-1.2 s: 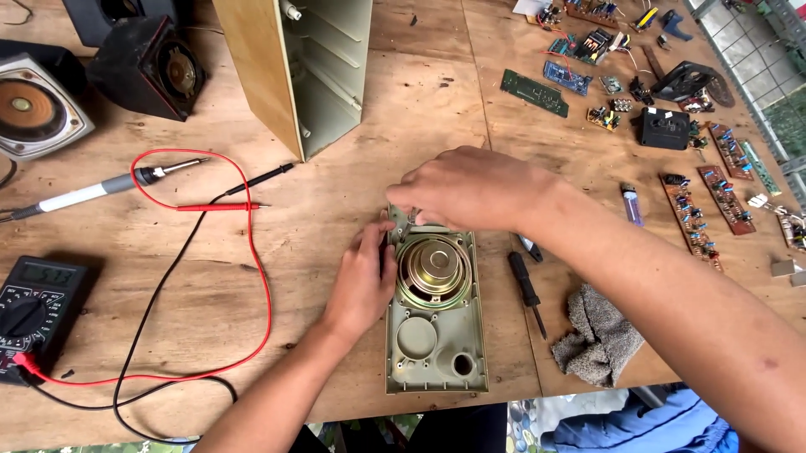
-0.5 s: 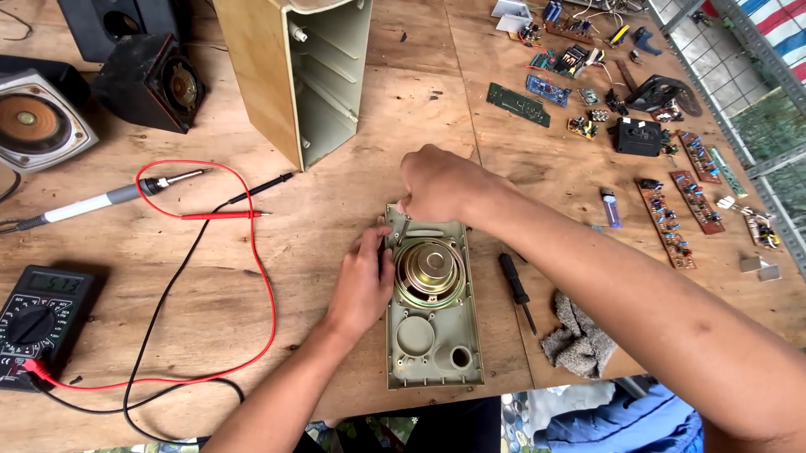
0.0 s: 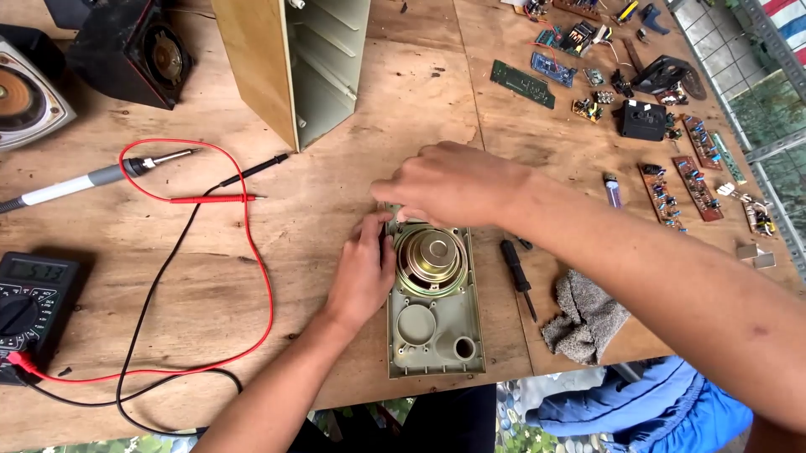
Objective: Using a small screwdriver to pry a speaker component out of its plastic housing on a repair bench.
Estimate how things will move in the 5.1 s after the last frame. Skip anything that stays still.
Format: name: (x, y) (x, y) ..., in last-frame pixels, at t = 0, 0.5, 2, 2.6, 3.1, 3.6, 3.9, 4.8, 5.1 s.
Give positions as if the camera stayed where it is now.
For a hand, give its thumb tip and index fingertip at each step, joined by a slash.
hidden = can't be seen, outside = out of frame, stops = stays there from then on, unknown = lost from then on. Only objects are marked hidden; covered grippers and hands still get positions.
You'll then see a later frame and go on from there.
small silver metal tool: (398, 224) hidden hidden (417, 212) (420, 209) (421, 208) (420, 210) (409, 221) hidden
right hand: (410, 214)/(400, 205) (411, 226)/(402, 201) (431, 206)/(413, 203) (437, 208)/(435, 203) (441, 206)/(441, 195) (442, 205)/(440, 196) (442, 205)/(436, 200) (410, 210)/(428, 204) (408, 215)/(418, 201)

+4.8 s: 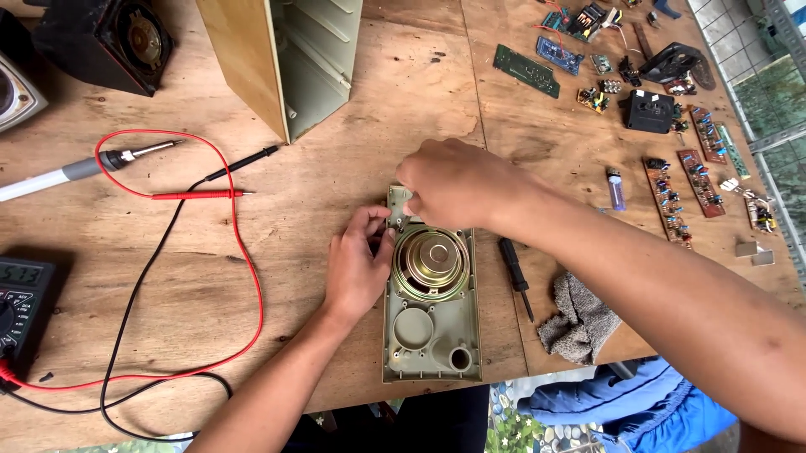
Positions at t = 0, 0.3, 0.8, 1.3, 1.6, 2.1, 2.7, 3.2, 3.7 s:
small silver metal tool: (405, 221) hidden hidden hidden hidden hidden hidden hidden (522, 238)
right hand: (407, 211)/(427, 204) (405, 216)/(415, 200) (405, 219)/(396, 199) (412, 215)/(404, 201) (403, 217)/(406, 211) (411, 215)/(412, 215) (418, 212)/(419, 212) (407, 217)/(420, 205) (510, 263)/(502, 262)

